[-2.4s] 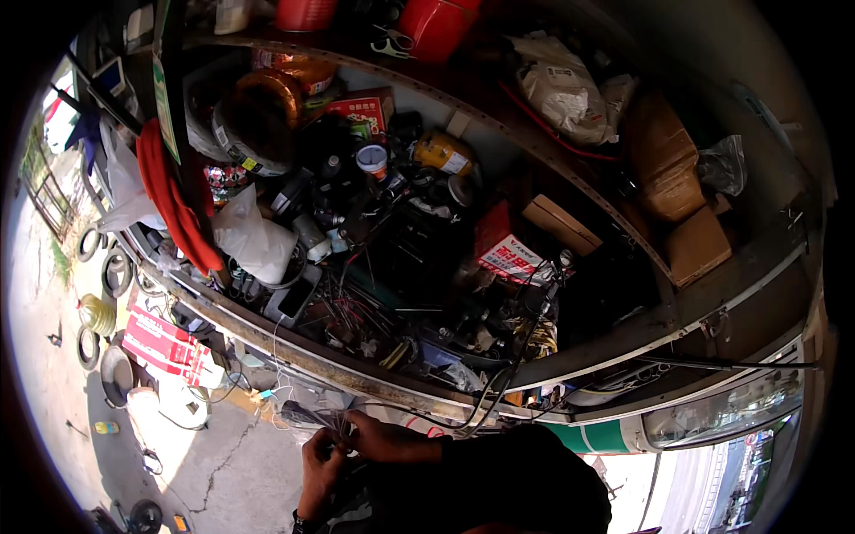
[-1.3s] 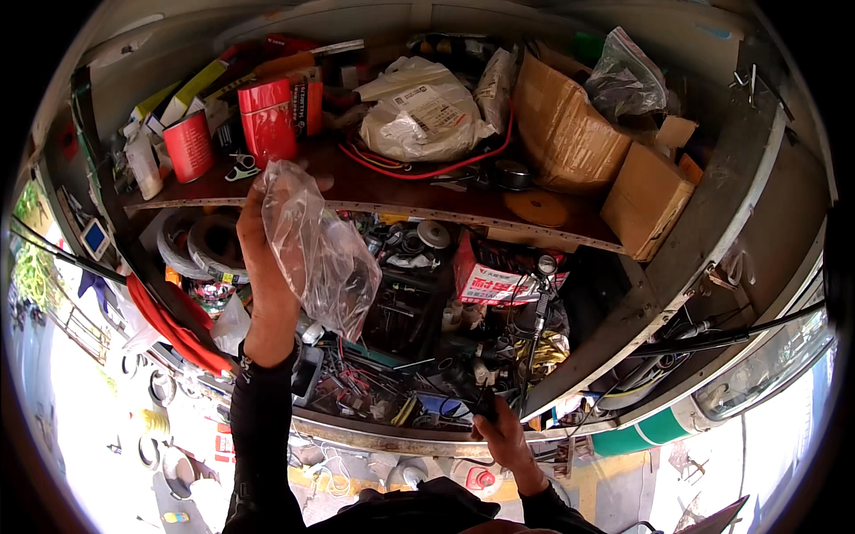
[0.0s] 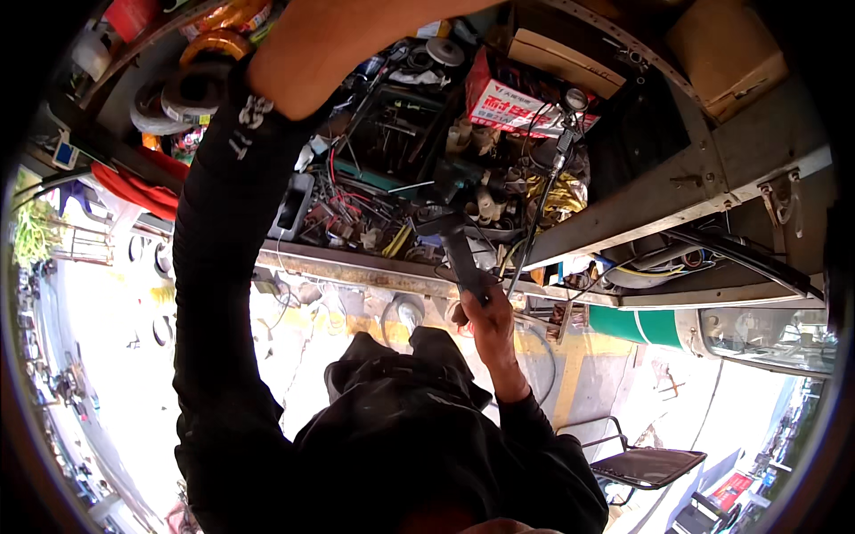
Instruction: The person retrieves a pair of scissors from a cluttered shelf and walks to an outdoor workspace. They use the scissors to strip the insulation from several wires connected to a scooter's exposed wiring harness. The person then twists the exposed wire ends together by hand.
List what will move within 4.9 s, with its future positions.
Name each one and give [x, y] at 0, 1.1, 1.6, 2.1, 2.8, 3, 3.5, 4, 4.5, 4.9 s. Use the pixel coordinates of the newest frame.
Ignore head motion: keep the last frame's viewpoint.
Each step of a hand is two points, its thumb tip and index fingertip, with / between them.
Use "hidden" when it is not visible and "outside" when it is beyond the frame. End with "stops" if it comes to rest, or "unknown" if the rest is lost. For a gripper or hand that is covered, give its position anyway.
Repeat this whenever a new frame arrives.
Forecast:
black throttle grip with cable: [462, 256] [249, 443] [210, 441] [184, 486] [161, 469] [146, 456] [113, 440] [97, 423] [93, 427] [85, 414]
right hand: [463, 287]/[467, 268] [248, 441]/[239, 432] [195, 430]/[193, 426] [132, 390]/[133, 392] [116, 407]/[119, 407] [128, 430]/[130, 430] [112, 436]/[112, 435] [96, 421]/[97, 421] [92, 425]/[93, 424] [84, 414]/[86, 413]

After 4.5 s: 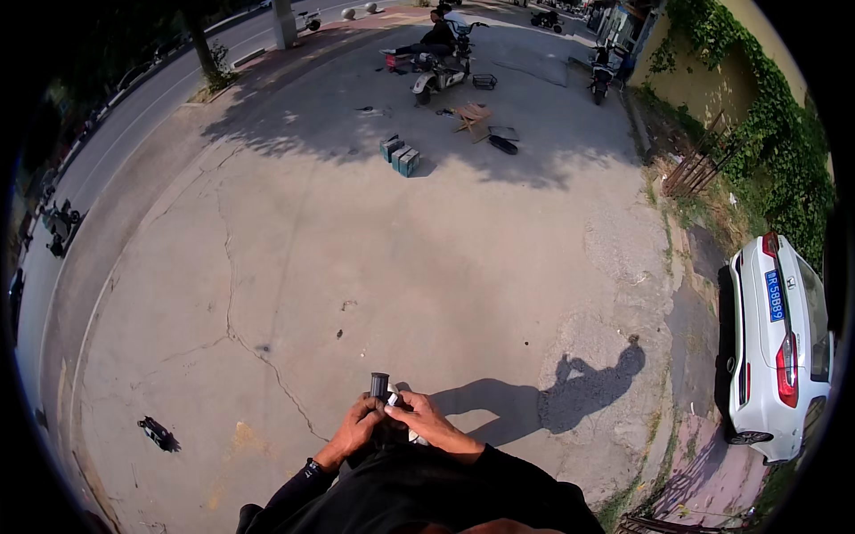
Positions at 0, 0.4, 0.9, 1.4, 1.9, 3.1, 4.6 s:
black throttle grip with cable: [379, 390] [438, 244] [444, 143] [458, 93] [459, 71] [433, 62] [393, 97]
left hand: [383, 412]/[383, 413] [433, 260]/[434, 261] [445, 146]/[444, 151] [459, 93]/[457, 99] [460, 73]/[459, 78] [433, 60]/[433, 64] [394, 93]/[396, 96]
right hand: [389, 407]/[392, 409] [443, 255]/[441, 260] [449, 153]/[447, 154] [462, 96]/[462, 97] [463, 68]/[463, 66] [439, 62]/[438, 62] [379, 112]/[378, 112]

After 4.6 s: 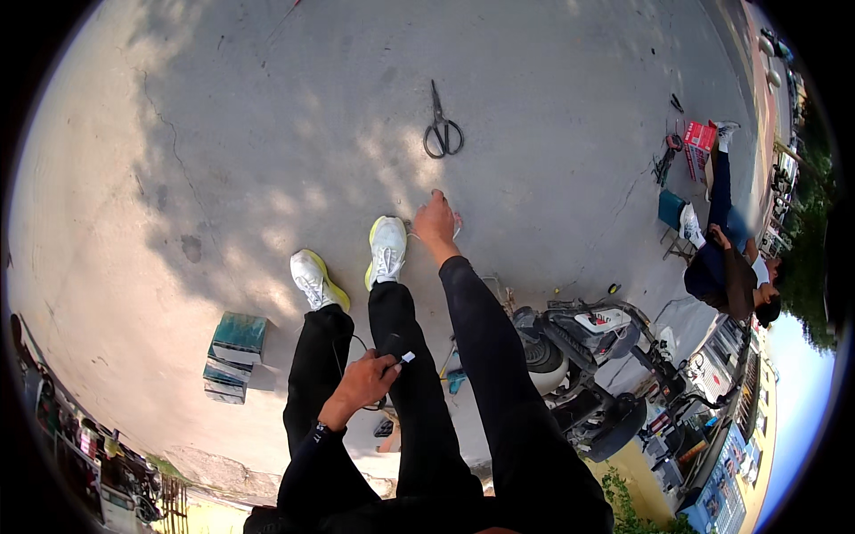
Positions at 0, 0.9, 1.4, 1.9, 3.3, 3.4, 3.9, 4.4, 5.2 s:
black throttle grip with cable: [394, 351] [370, 386] [379, 445] [387, 486] [437, 484] [456, 478] [472, 403] [471, 379] [449, 365]
large black-handled scissors: [440, 125] [369, 304] outside outside hidden hidden [525, 437] [519, 451] [497, 448]
left hand: [397, 369]/[394, 365] [377, 399]/[371, 396] [383, 460]/[375, 445] [384, 492]/[375, 481] [442, 489]/[432, 485] [457, 485]/[447, 485] [470, 411]/[461, 408] [464, 390]/[460, 381] [452, 369]/[444, 363]
right hand: [425, 206]/[436, 191] [373, 309]/[368, 302] outside outside/[431, 526] [479, 481]/[483, 474] [485, 472]/[489, 464] [508, 437]/[515, 428] [509, 439]/[519, 435] [485, 433]/[495, 425]

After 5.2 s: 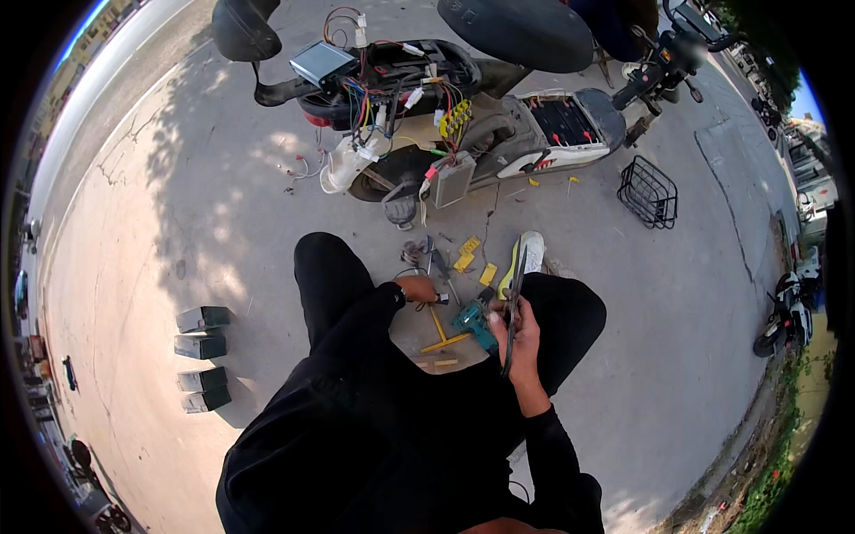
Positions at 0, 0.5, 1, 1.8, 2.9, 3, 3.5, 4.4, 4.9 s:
black throttle grip with cable: [438, 299] [460, 284] [504, 228] [487, 216] [521, 215] [540, 215] [510, 234] [498, 226] [499, 223]
large black-handled scissors: [513, 307] [538, 251] [550, 207] [507, 288] [548, 241] [567, 242] [548, 220] [540, 212] [536, 207]
left hand: [442, 301]/[434, 303] [473, 258]/[471, 268] [500, 232]/[496, 234] [486, 216]/[482, 215] [521, 222]/[515, 218] [530, 219]/[525, 218] [507, 236]/[502, 235] [492, 226]/[496, 224] [497, 219]/[492, 218]
right hand: [494, 317]/[506, 295] [506, 263]/[517, 246] [525, 216]/[532, 202] [490, 294]/[494, 286] [540, 247]/[545, 254] [550, 239]/[553, 245] [517, 234]/[530, 217] [511, 225]/[520, 207] [508, 222]/[519, 202]

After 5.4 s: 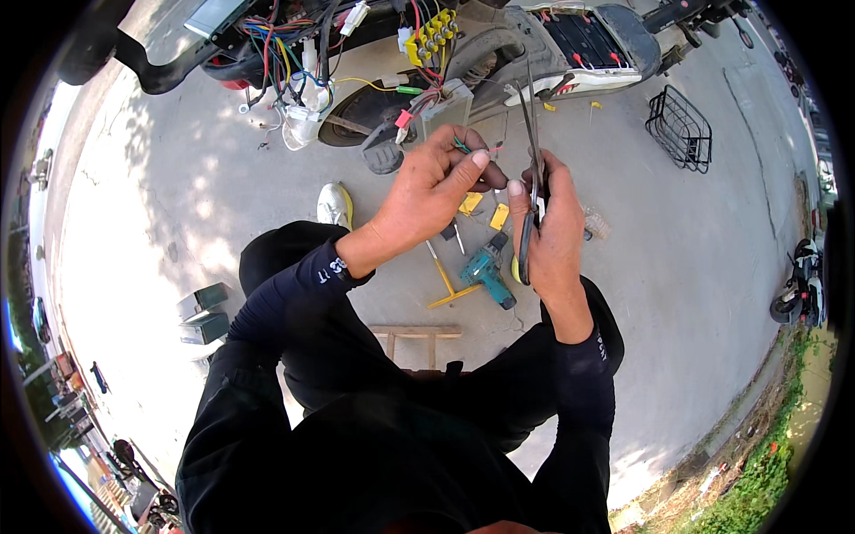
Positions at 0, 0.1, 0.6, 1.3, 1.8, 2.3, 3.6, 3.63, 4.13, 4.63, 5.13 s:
large black-handled scissors: [537, 167] [530, 171] [508, 172] [508, 178] [507, 176] [502, 186] [515, 181] [514, 181] [509, 190] [498, 185] [502, 185]
left hand: [484, 154]/[482, 153] [478, 145]/[477, 144] [479, 150]/[467, 143] [473, 153]/[473, 131] [475, 145]/[484, 138] [475, 146]/[478, 153] [483, 162]/[483, 154] [484, 163]/[483, 152] [479, 166]/[478, 163] [467, 155]/[473, 155] [469, 153]/[473, 156]
right hand: [512, 186]/[535, 156] [509, 193]/[535, 161] [507, 197]/[521, 166] [501, 204]/[516, 177] [501, 206]/[516, 177] [487, 207]/[503, 190] [516, 217]/[529, 170] [515, 217]/[529, 171] [511, 212]/[524, 183] [492, 215]/[513, 187] [500, 209]/[516, 178]

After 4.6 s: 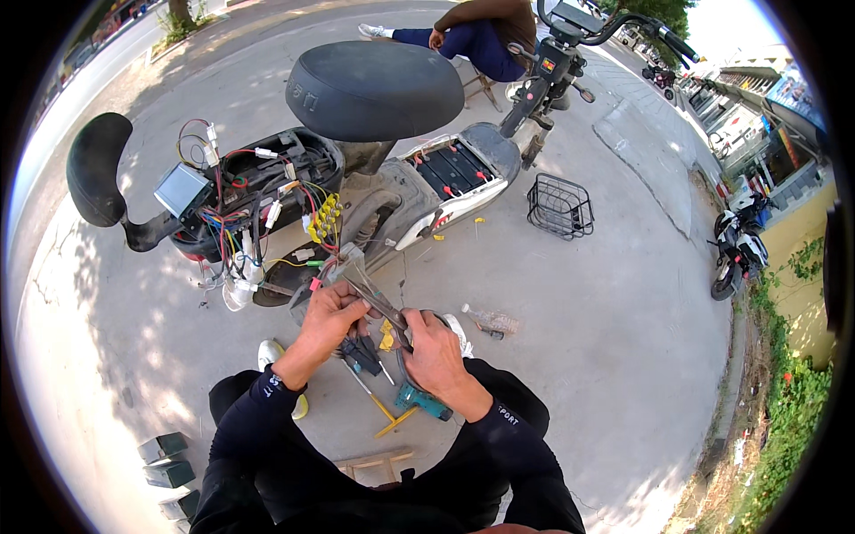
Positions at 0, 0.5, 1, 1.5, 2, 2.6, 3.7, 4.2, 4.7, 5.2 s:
black throttle grip with cable: [366, 302] [368, 301] [372, 294] [380, 291] [370, 283] [371, 291] [364, 293] [365, 293] [372, 293] [376, 291]
large black-handled scissors: [395, 318] [398, 317] [396, 321] [405, 324] [413, 304] [403, 305] [393, 309] [396, 309] [401, 325] [404, 324]
left hand: [367, 301]/[372, 299] [368, 299]/[372, 300] [372, 294]/[377, 297] [376, 293]/[379, 295] [371, 281]/[365, 280] [373, 294]/[375, 289] [366, 291]/[369, 292] [364, 296]/[368, 299] [371, 293]/[375, 294] [374, 293]/[377, 294]
right hand: [397, 341]/[407, 316] [402, 335]/[407, 309] [387, 335]/[397, 327] [389, 338]/[390, 332] [410, 323]/[420, 297] [411, 326]/[414, 295] [404, 334]/[406, 302] [404, 330]/[408, 304] [392, 335]/[401, 323] [389, 337]/[390, 329]

